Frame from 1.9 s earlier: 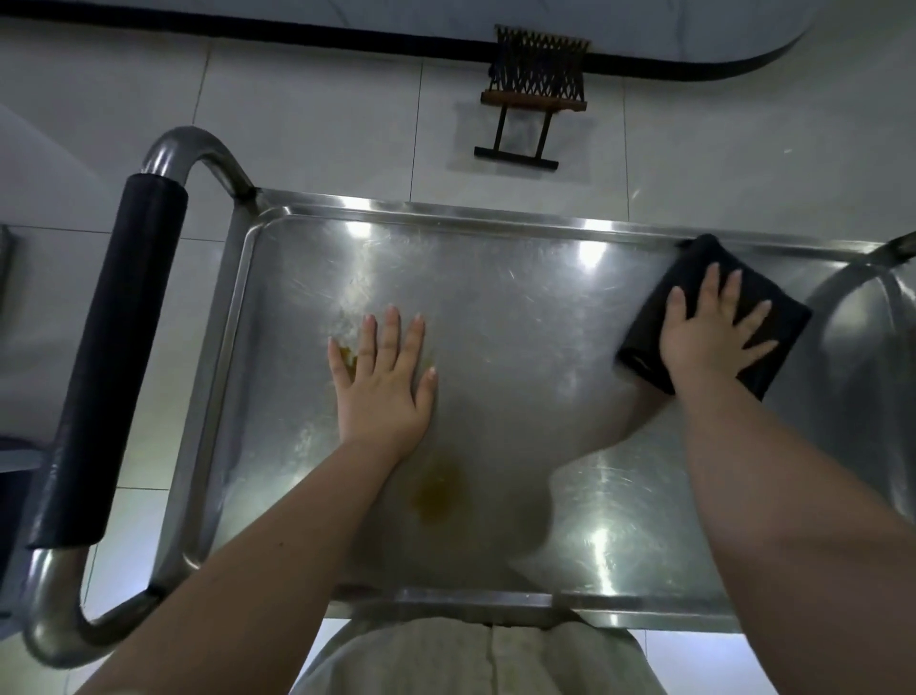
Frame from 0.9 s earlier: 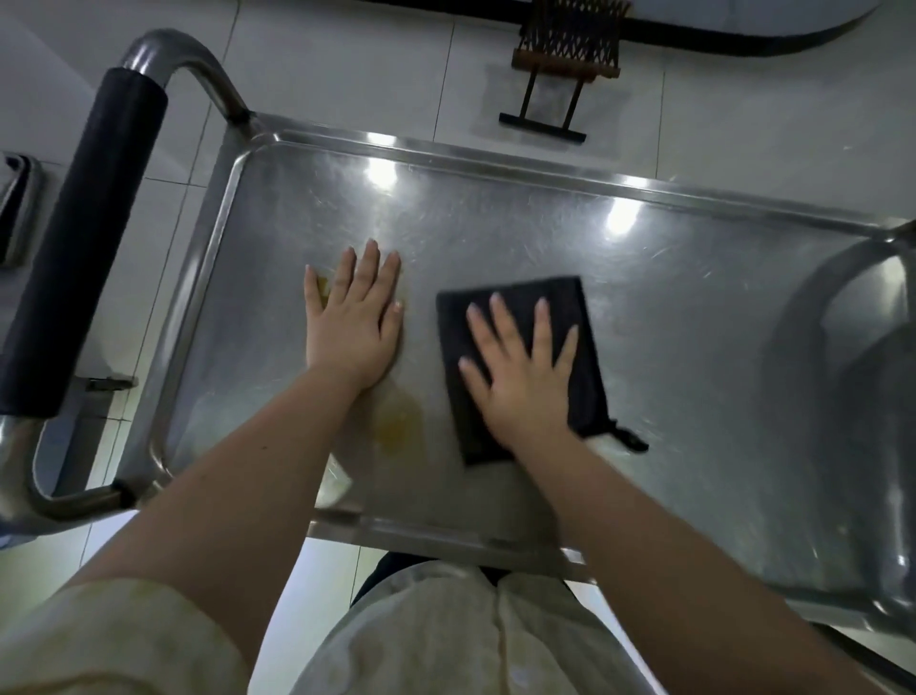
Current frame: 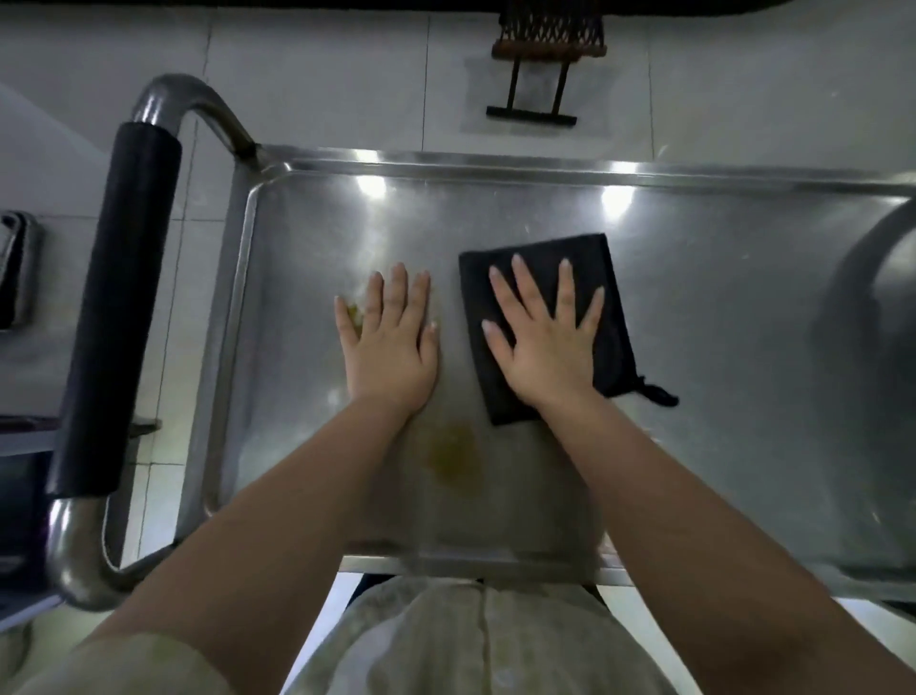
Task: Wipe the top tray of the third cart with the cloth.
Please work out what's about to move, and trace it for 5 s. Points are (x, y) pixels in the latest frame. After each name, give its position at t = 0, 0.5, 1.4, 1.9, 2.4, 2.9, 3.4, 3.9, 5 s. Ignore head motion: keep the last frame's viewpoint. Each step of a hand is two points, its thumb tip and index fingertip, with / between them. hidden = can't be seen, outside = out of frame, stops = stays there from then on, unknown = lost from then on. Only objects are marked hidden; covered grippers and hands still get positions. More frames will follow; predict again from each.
black folded cloth: (547, 328) (532, 230) (651, 467) (466, 457) (524, 471) (416, 444) (400, 405) (425, 225) (321, 283)
left hand: (427, 319)/(416, 272) (375, 317)/(374, 267) (362, 320)/(365, 271) (360, 320)/(363, 272) (355, 319)/(363, 273) (464, 456)/(441, 396) (456, 420)/(436, 356) (474, 244)/(467, 190) (372, 297)/(364, 241)
right hand: (487, 324)/(500, 272) (474, 215)/(497, 174) (601, 433)/(640, 391) (409, 451)/(431, 398) (464, 447)/(498, 395) (532, 356)/(545, 311) (504, 304)/(512, 260) stops

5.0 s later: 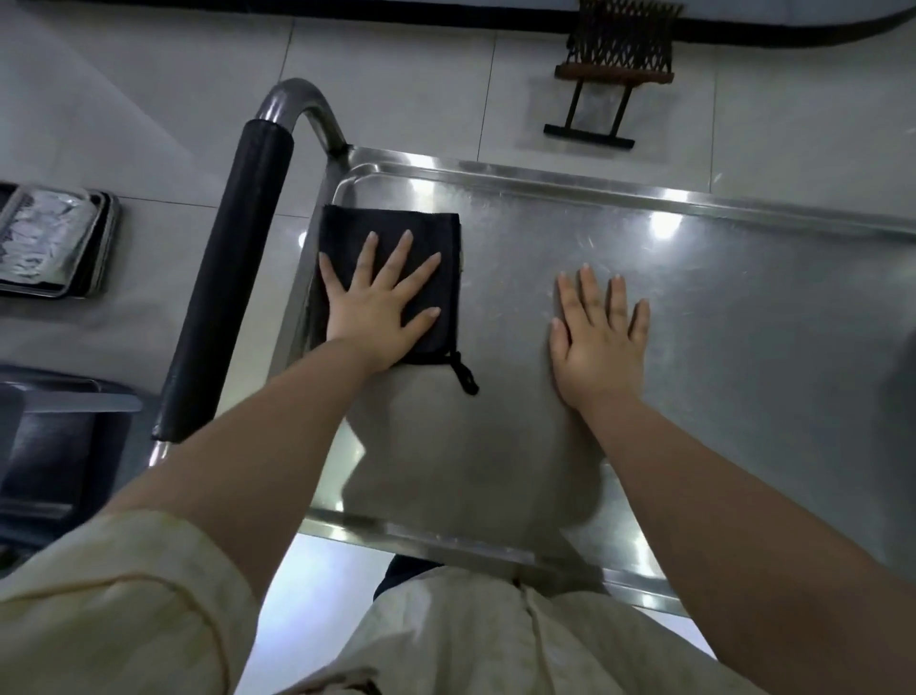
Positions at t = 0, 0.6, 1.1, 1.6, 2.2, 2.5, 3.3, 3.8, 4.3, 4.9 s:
black folded cloth: (388, 287) (491, 362) (359, 360) (470, 426) (328, 436) (424, 461) (367, 466) (558, 497) (551, 486) (618, 611)
left hand: (434, 304)/(431, 251) (546, 388)/(536, 326) (415, 379)/(402, 322) (518, 462)/(513, 393) (385, 456)/(370, 393) (480, 497)/(472, 426) (436, 478)/(409, 414) (531, 485)/(533, 432) (470, 484)/(504, 449) (604, 545)/(620, 501)
right hand: (559, 322)/(569, 278) (601, 405)/(615, 358) (602, 399)/(617, 351) (607, 399)/(618, 351) (652, 476)/(663, 421) (659, 489)/(671, 438) (669, 483)/(678, 426) (636, 497)/(636, 457) (501, 552)/(519, 527) (715, 609)/(731, 593)

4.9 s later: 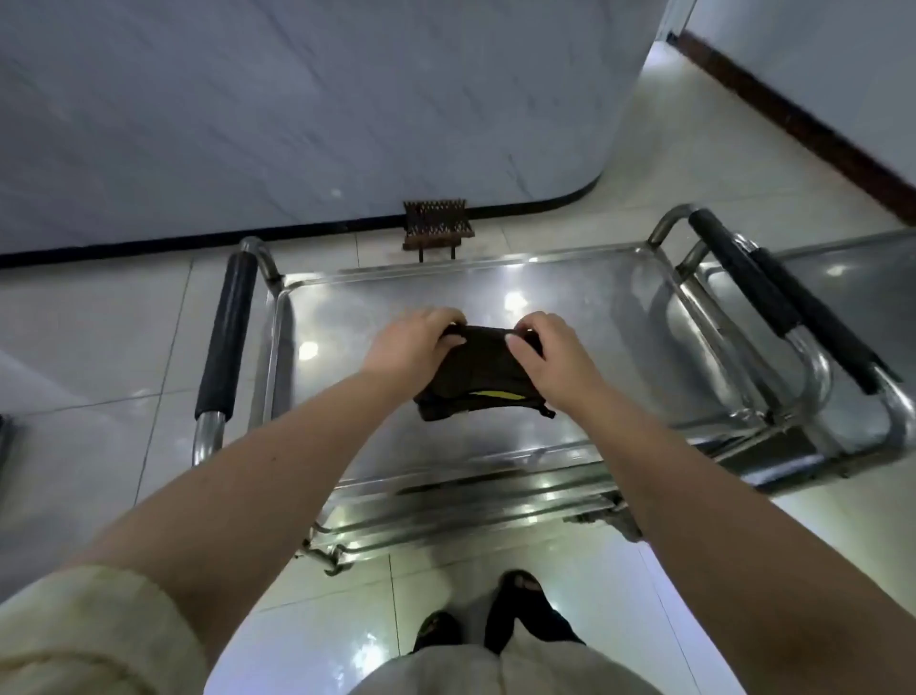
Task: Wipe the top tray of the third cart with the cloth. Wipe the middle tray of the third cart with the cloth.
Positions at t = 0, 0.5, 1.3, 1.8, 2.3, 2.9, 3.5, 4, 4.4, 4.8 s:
black folded cloth: (482, 373) (598, 308) (637, 529) (599, 516) (588, 453) (616, 442) (598, 436) (562, 458) (560, 439) (551, 391)
left hand: (458, 330)/(463, 322) (570, 266)/(558, 240) (597, 525)/(598, 510) (569, 505)/(569, 495) (557, 470)/(561, 459) (531, 430)/(526, 408) (523, 427)/(516, 406) (513, 416)/(509, 398) (504, 410)/(500, 391) (507, 411)/(504, 391)
right hand: (509, 341)/(514, 336) (646, 274)/(639, 254) (672, 518)/(658, 503) (628, 501)/(619, 493) (597, 484)/(594, 476) (587, 443)/(597, 417) (571, 439)/(579, 413) (533, 468)/(536, 436) (535, 446)/(537, 416) (524, 397)/(531, 373)

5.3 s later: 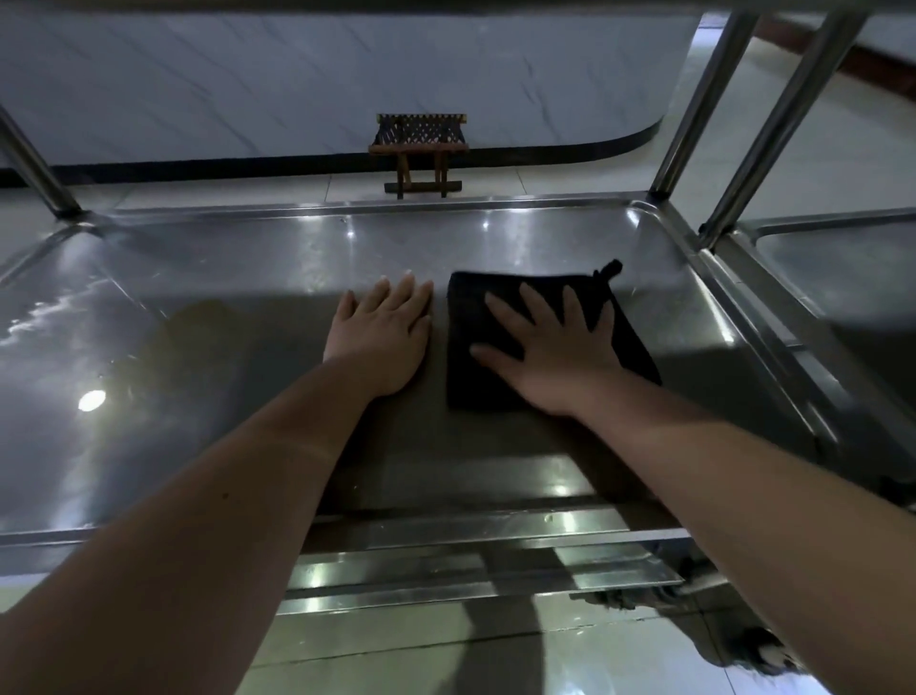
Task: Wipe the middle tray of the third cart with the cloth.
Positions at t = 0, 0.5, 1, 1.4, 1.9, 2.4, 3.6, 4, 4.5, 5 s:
black folded cloth: (541, 341) (627, 282) (504, 283) (666, 307) (664, 358) (530, 371) (536, 415) (421, 358) (364, 403) (401, 279)
left hand: (425, 312)/(427, 273) (427, 313)/(429, 274) (419, 312)/(417, 268) (426, 312)/(423, 272) (426, 312)/(424, 273) (417, 310)/(422, 272) (505, 333)/(506, 281) (475, 356)/(468, 308) (416, 403)/(416, 346) (445, 280)/(441, 247)
right hand: (474, 345)/(491, 290) (568, 281)/(594, 247) (441, 290)/(462, 251) (601, 304)/(618, 267) (598, 362)/(607, 308) (455, 382)/(479, 323) (550, 324)/(564, 274) (525, 327)/(531, 296) (475, 319)/(483, 283) (482, 319)/(486, 283)

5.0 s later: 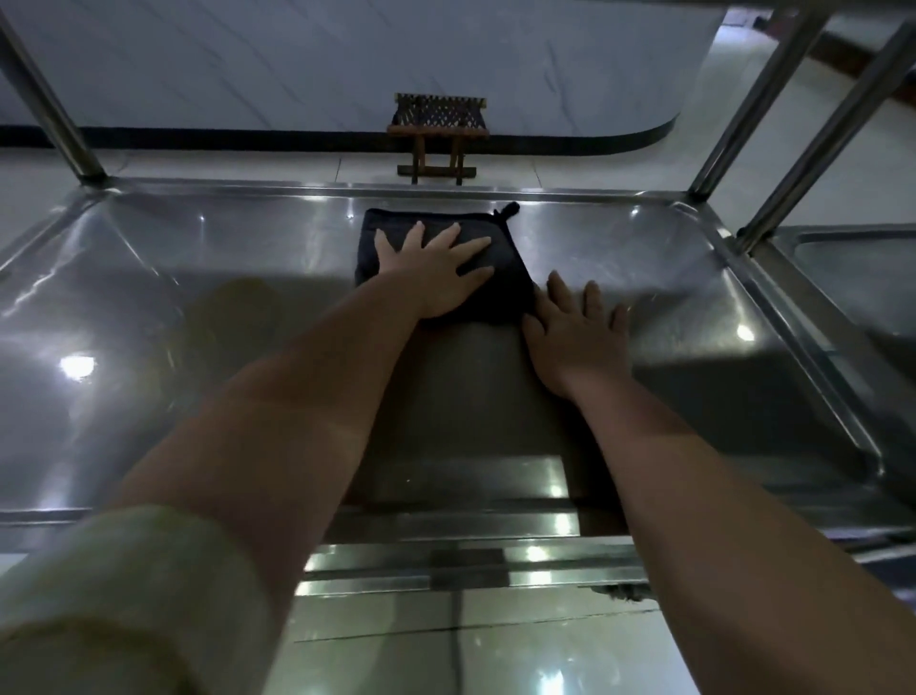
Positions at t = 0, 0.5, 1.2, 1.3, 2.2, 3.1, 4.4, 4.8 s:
black folded cloth: (444, 267) (394, 344) (351, 425) (361, 411) (336, 383) (358, 304) (256, 271) (181, 288)
left hand: (490, 270)/(485, 236) (450, 346)/(447, 296) (411, 450)/(423, 379) (425, 424)/(435, 356) (395, 398)/(405, 336) (440, 306)/(418, 266) (334, 274)/(321, 236) (270, 281)/(254, 244)
right hand: (528, 312)/(531, 276) (517, 321)/(527, 281) (517, 337)/(530, 295) (518, 335)/(529, 295) (515, 335)/(522, 298) (465, 336)/(473, 294) (392, 311)/(405, 268) (377, 316)/(395, 270)

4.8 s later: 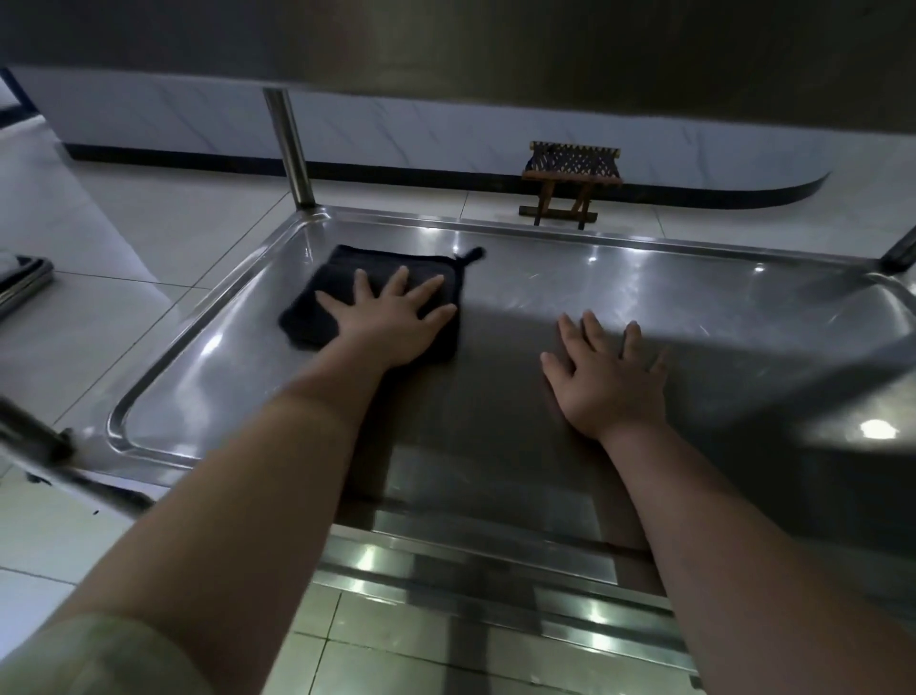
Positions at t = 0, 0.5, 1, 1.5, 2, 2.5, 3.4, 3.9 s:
black folded cloth: (378, 304) (323, 323) (452, 351) (369, 357) (273, 363) (371, 388) (312, 420) (497, 467)
left hand: (453, 307)/(439, 272) (405, 323)/(384, 287) (530, 360)/(510, 314) (452, 357)/(434, 317) (354, 361)/(338, 318) (462, 396)/(444, 344) (402, 424)/(381, 370) (602, 497)/(565, 417)
right hand: (548, 352)/(566, 310) (550, 352)/(565, 312) (549, 356)/(562, 319) (547, 358)/(562, 320) (555, 355)/(566, 318) (557, 369)/(566, 329) (618, 436)/(620, 384) (629, 441)/(625, 389)

